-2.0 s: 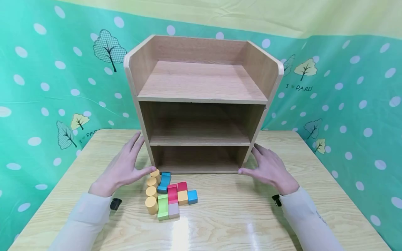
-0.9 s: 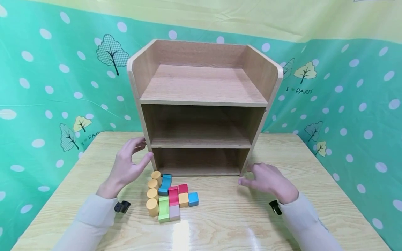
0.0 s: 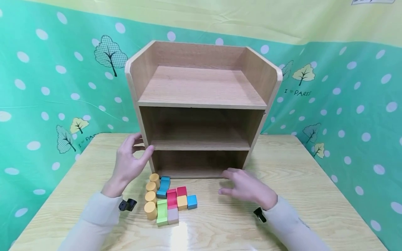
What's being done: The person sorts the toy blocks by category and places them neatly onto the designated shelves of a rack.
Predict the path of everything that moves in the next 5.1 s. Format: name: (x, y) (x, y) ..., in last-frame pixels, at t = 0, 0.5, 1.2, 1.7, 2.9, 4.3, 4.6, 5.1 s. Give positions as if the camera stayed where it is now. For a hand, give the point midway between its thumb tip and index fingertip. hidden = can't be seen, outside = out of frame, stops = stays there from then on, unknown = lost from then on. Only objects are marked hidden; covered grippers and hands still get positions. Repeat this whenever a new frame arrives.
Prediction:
blue cube block: (192, 202) (192, 202) (192, 202) (192, 202) (192, 202) (196, 189) (196, 182) (192, 167)
right hand: (218, 186) (204, 188) (190, 196) (187, 201) (186, 206) (190, 192) (190, 185) (187, 172)

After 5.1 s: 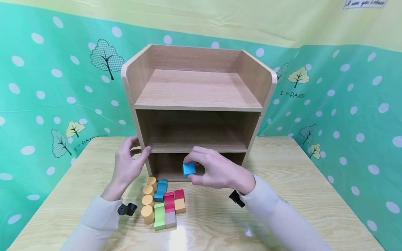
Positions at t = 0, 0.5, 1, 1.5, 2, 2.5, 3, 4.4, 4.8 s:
blue cube block: (189, 169) (183, 159) (175, 147) (168, 131) (161, 110) (161, 96) stops
right hand: (184, 174) (176, 161) (170, 149) (162, 132) (156, 110) (155, 95) (153, 93) (154, 83) (167, 86)

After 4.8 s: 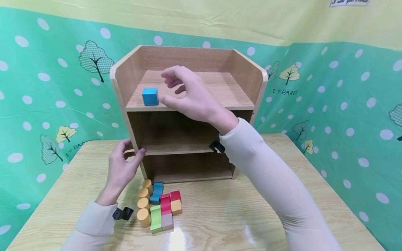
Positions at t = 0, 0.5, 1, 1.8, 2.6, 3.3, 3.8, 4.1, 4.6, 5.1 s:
right hand: (157, 86) (176, 107) (178, 143) (180, 168) (176, 183) (172, 191) (171, 197) stops

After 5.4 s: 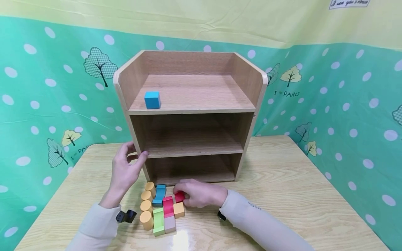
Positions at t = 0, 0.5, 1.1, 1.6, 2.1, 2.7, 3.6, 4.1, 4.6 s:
red cube block: (180, 197) (179, 197) (183, 192) (187, 184) (189, 170) (189, 151) (182, 119) (178, 109) (177, 103)
right hand: (176, 201) (175, 201) (178, 195) (184, 186) (185, 172) (185, 152) (177, 117) (173, 106) (172, 99)

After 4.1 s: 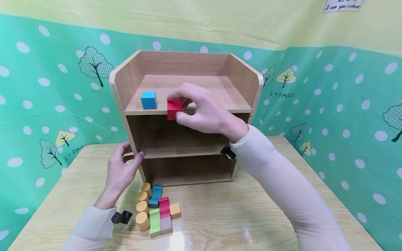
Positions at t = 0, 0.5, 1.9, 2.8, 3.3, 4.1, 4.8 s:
red cube block: (175, 109) (174, 103) stops
right hand: (170, 106) (168, 99) (168, 97) (178, 99) (188, 111) (188, 144) (183, 169)

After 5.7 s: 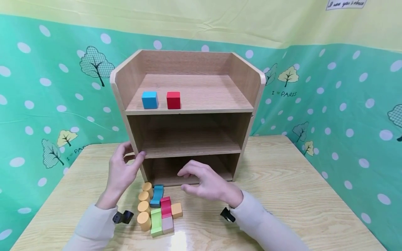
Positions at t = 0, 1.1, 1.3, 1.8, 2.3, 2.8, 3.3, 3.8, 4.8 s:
orange cube block: (177, 211) (177, 211) (177, 211) (177, 211) (177, 210) (179, 207) (180, 206) (180, 205) (183, 196)
right hand: (177, 184) (171, 199) (170, 201) (167, 209) (170, 214) (175, 210) (176, 209) (176, 207) (180, 198)

